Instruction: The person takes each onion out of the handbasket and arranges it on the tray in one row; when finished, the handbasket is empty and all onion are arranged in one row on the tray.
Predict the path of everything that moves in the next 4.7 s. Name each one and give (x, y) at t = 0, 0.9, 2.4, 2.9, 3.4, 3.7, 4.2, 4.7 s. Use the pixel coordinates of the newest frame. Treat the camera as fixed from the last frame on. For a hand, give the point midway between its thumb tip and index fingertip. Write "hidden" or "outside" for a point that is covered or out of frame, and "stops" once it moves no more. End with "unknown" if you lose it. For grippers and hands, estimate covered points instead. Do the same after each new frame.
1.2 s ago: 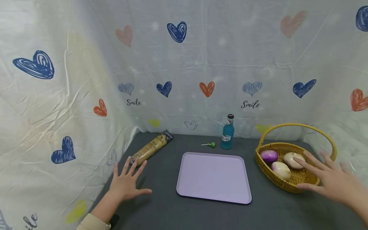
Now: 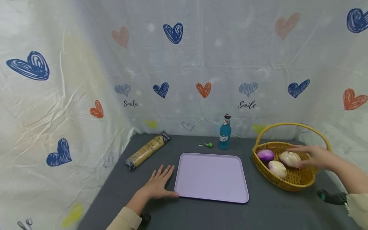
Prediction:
white and purple onion: (290, 159) (290, 159) (288, 154) (285, 151) (284, 151) (282, 152) (277, 152) (272, 153)
right hand: (290, 159) (286, 158) (283, 155) (280, 152) (278, 153) (277, 154) (273, 154) (268, 155)

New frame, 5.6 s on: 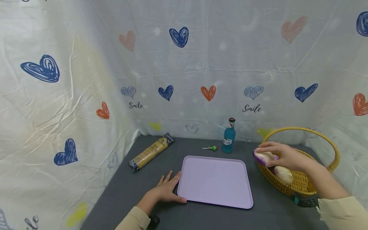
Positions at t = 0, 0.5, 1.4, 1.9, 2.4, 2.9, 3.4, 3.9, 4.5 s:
white and purple onion: (264, 157) (256, 156) (243, 158) (236, 158) (228, 158) (220, 158) (213, 159) (208, 159) (202, 161)
right hand: (259, 159) (252, 157) (239, 160) (232, 160) (225, 159) (217, 160) (210, 161) (205, 161) (198, 163)

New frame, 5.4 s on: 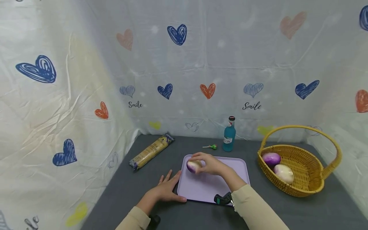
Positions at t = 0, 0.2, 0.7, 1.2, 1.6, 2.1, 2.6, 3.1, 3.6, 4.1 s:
white and purple onion: (194, 165) (193, 168) (192, 168) (192, 168) (191, 169) stops
right hand: (191, 167) (190, 169) (188, 169) (188, 171) (189, 170) (189, 169) (194, 165) (200, 161) (208, 160) (218, 159)

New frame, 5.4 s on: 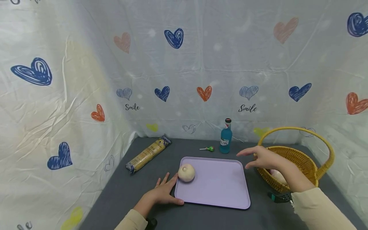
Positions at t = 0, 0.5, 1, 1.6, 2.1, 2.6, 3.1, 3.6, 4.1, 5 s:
white and purple onion: (278, 177) (278, 177) (278, 177) (278, 177) (278, 177) (278, 177) (279, 175) (280, 175) (281, 172) (279, 167)
right hand: (239, 162) (248, 161) (258, 161) (268, 164) (274, 166) (279, 171) (277, 174) (277, 175) (278, 171) (275, 164)

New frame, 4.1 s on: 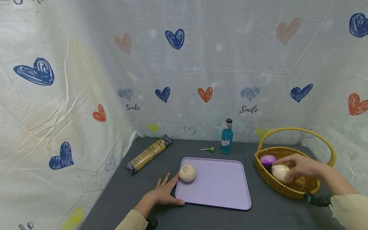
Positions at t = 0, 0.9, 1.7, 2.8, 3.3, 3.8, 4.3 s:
white and purple onion: (282, 172) (280, 167) (265, 165) (251, 163) (244, 163) (237, 163) (231, 164)
right hand: (279, 172) (276, 165) (262, 162) (248, 161) (241, 162) (234, 163) (228, 163)

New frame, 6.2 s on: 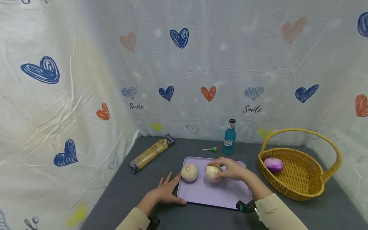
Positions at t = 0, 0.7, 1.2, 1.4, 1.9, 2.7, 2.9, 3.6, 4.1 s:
right hand: (210, 172) (209, 175) (208, 173) (209, 173) (213, 170) (225, 166) (229, 165) (241, 164) (250, 165)

